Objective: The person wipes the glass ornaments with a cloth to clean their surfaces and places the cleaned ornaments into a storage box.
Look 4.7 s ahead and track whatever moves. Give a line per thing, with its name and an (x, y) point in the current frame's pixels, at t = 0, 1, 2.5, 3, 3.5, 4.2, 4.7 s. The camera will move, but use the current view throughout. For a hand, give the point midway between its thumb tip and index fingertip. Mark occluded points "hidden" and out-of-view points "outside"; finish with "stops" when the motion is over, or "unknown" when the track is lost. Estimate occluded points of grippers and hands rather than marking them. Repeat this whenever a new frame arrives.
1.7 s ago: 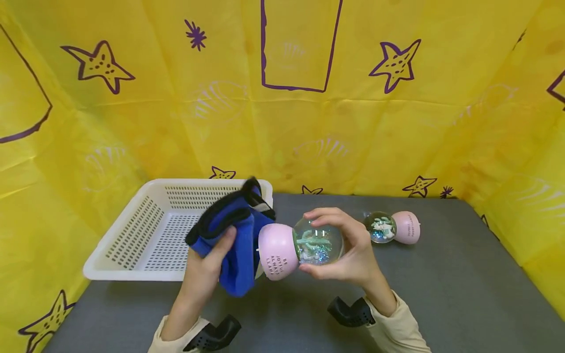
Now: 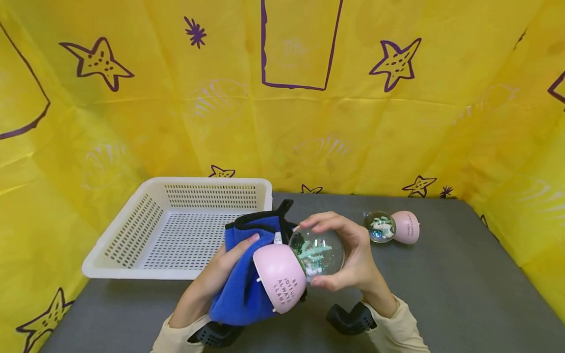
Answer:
blue cloth with black trim: (248, 267) (250, 235) (242, 234) (203, 221) (171, 218) (141, 217) (137, 218)
snow globe with pink base: (299, 264) (312, 218) (304, 226) (298, 221) (283, 223) (221, 220) (206, 238)
left hand: (259, 241) (254, 223) (241, 219) (199, 206) (163, 200) (131, 198) (128, 198)
right hand: (309, 258) (319, 212) (318, 209) (308, 212) (290, 220) (220, 215) (198, 236)

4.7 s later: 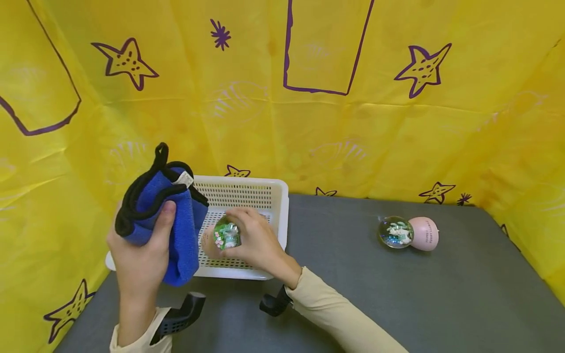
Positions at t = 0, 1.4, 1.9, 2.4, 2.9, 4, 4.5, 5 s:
blue cloth with black trim: (165, 216) (185, 216) (188, 217) (194, 219) (213, 222) (255, 239) (282, 252) (288, 259)
snow globe with pink base: (225, 236) (227, 244) (228, 244) (236, 247) (246, 243) stops
left hand: (157, 196) (181, 198) (184, 199) (190, 202) (210, 206) (256, 222) (288, 236) (298, 245)
right hand: (217, 234) (209, 242) (208, 238) (224, 226) (274, 229) (370, 226) (402, 228) (417, 233)

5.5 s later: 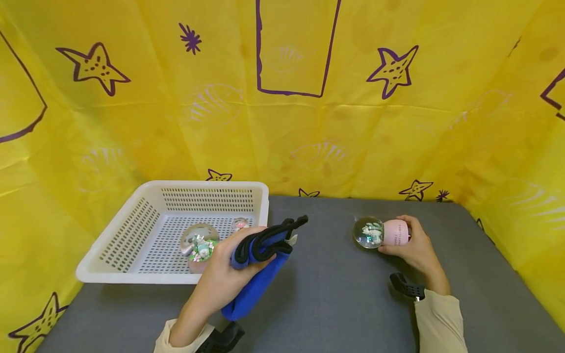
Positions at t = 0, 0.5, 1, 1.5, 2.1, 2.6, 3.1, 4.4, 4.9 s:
blue cloth with black trim: (260, 261) (256, 260) (255, 257) (245, 247) (267, 254) (248, 254) (257, 254) (246, 264) (245, 268)
snow globe with pink base: (381, 232) (357, 233) (347, 230) (329, 234) (313, 244) (302, 252) (304, 248) (294, 264) (294, 262)
left hand: (268, 247) (266, 245) (262, 241) (248, 230) (272, 248) (256, 234) (264, 239) (257, 240) (250, 238)
right hand: (388, 233) (360, 233) (353, 230) (336, 234) (314, 245) (306, 251) (306, 248) (297, 267) (303, 261)

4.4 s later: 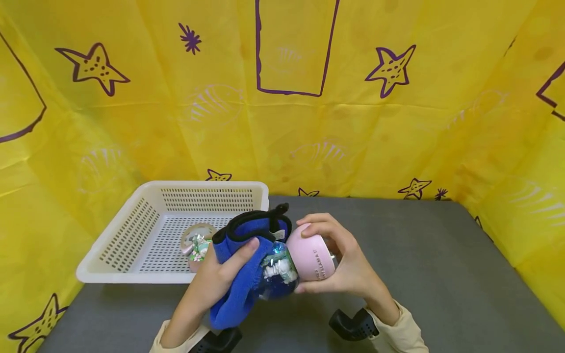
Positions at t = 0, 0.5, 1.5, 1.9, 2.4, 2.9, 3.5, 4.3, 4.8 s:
blue cloth with black trim: (246, 263) (246, 267) (257, 243) (246, 254) (252, 255) (268, 256) (243, 270) (252, 278) (264, 254)
snow globe with pink base: (294, 262) (294, 259) (305, 235) (297, 248) (298, 253) (294, 260) (290, 273) (300, 247) (308, 229)
left hand: (257, 238) (250, 236) (261, 237) (252, 231) (260, 243) (271, 256) (256, 246) (248, 235) (269, 251)
right hand: (297, 265) (303, 259) (304, 234) (302, 248) (298, 252) (290, 260) (294, 277) (310, 247) (312, 230)

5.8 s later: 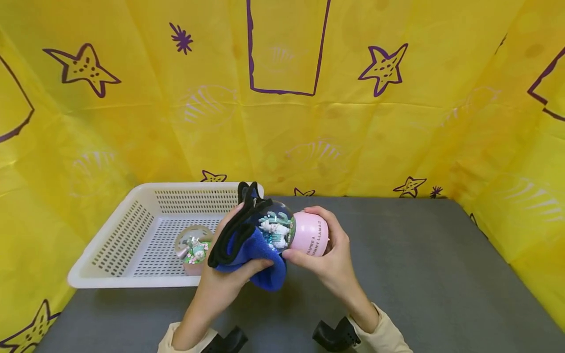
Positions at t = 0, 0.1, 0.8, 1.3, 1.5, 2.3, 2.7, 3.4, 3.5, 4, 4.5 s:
blue cloth with black trim: (248, 242) (248, 244) (245, 265) (242, 272) (238, 277) (237, 273) (244, 265) (255, 247) (251, 244) (248, 249) (255, 244)
snow globe with pink base: (291, 230) (293, 231) (295, 253) (295, 265) (290, 273) (289, 268) (295, 249) (299, 230) (295, 233) stops
left hand: (255, 234) (255, 234) (252, 248) (251, 245) (251, 247) (247, 246) (245, 241) (260, 240) (259, 240) (258, 243) (265, 248)
right hand: (292, 233) (293, 233) (297, 250) (297, 264) (293, 273) (293, 267) (302, 248) (303, 228) (299, 231) (299, 233) (294, 233)

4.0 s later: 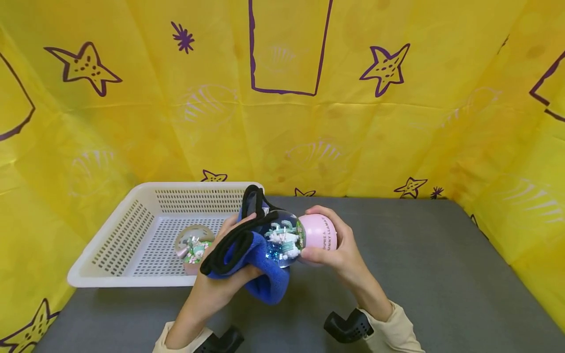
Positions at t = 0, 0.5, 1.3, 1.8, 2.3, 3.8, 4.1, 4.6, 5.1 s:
blue cloth with black trim: (249, 249) (256, 243) (252, 250) (256, 248) (251, 259) (270, 277) (265, 251) (257, 249) (259, 271)
snow globe with pink base: (298, 235) (295, 234) (297, 241) (291, 243) (286, 258) (310, 237) (300, 234) (299, 234) (305, 248)
left hand: (259, 243) (266, 247) (261, 248) (269, 254) (267, 260) (271, 267) (269, 241) (256, 238) (262, 248)
right hand: (300, 233) (295, 233) (299, 229) (296, 236) (288, 252) (323, 233) (312, 229) (309, 228) (309, 233)

